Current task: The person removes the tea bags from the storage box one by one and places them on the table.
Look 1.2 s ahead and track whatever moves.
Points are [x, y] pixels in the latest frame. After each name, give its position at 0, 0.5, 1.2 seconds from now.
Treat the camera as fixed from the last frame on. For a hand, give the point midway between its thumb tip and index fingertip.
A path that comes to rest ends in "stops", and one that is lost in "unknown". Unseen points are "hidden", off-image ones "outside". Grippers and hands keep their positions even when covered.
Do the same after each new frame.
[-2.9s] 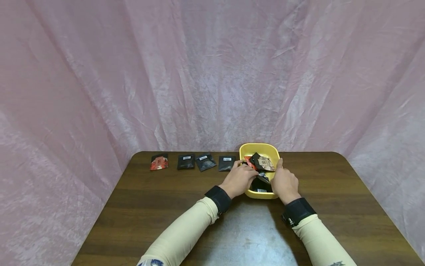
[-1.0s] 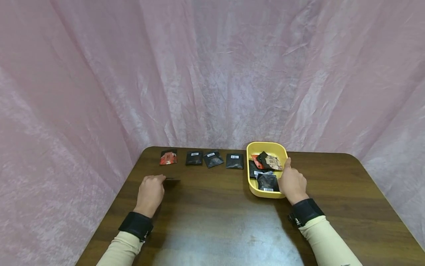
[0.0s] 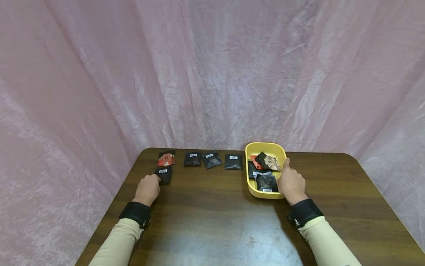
left hand: [157, 183] [157, 183] [170, 180]

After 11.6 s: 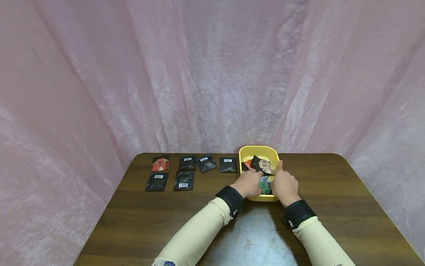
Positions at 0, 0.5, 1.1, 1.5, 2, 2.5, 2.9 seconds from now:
green and black tea bag: [265, 185] [266, 185] [266, 184] [265, 183] [265, 182] [265, 179] [258, 173]
left hand: [260, 183] [258, 183] [257, 182] [258, 182] [258, 181] [258, 178] [251, 175]

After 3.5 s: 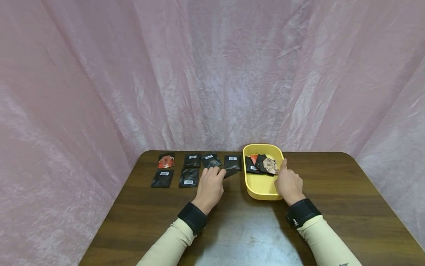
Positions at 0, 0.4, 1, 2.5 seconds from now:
green and black tea bag: [229, 172] [218, 181] [214, 182] [214, 177]
left hand: [220, 175] [211, 181] [210, 186] [214, 184]

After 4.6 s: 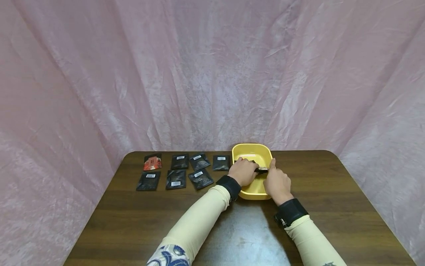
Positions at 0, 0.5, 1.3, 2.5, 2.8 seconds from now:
beige and black tea bag: [261, 169] [262, 170] [261, 168] [257, 165] [246, 160]
left hand: [256, 171] [257, 172] [254, 170] [249, 164] [240, 160]

